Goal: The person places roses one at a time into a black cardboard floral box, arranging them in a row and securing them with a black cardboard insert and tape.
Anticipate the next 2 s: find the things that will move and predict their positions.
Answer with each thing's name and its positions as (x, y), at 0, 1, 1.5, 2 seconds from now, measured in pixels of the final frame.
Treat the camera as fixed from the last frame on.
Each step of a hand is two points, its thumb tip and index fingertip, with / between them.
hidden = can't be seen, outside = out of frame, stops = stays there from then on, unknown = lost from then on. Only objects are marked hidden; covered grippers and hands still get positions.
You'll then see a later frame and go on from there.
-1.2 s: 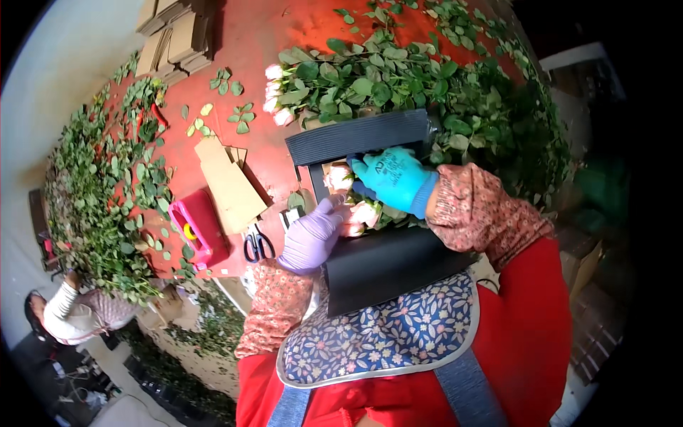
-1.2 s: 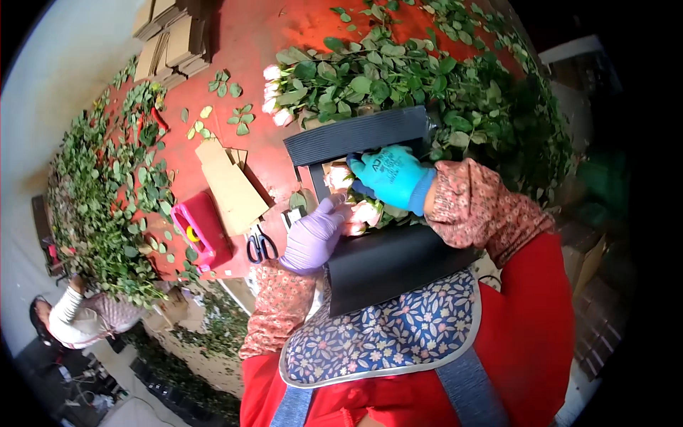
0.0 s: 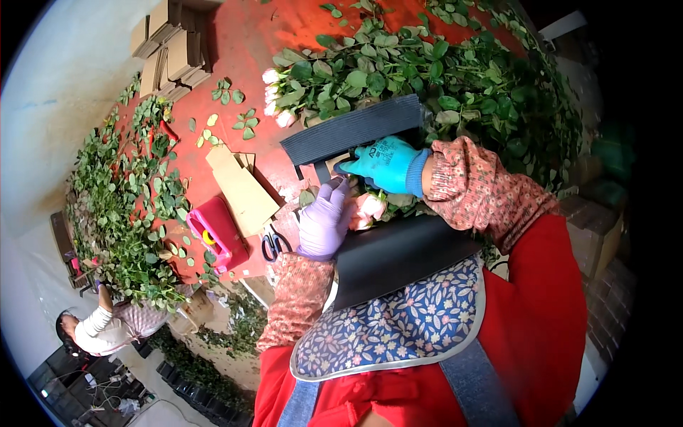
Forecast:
pale pink rose with leafy stem: (350, 183) (351, 179) (354, 160) (333, 166)
left hand: (351, 207)/(348, 179) (350, 200)/(347, 171) (348, 198)/(347, 173) (344, 195)/(344, 174)
right hand: (367, 170)/(340, 167) (398, 186)/(377, 176) (385, 159)/(375, 148) (368, 156)/(350, 142)

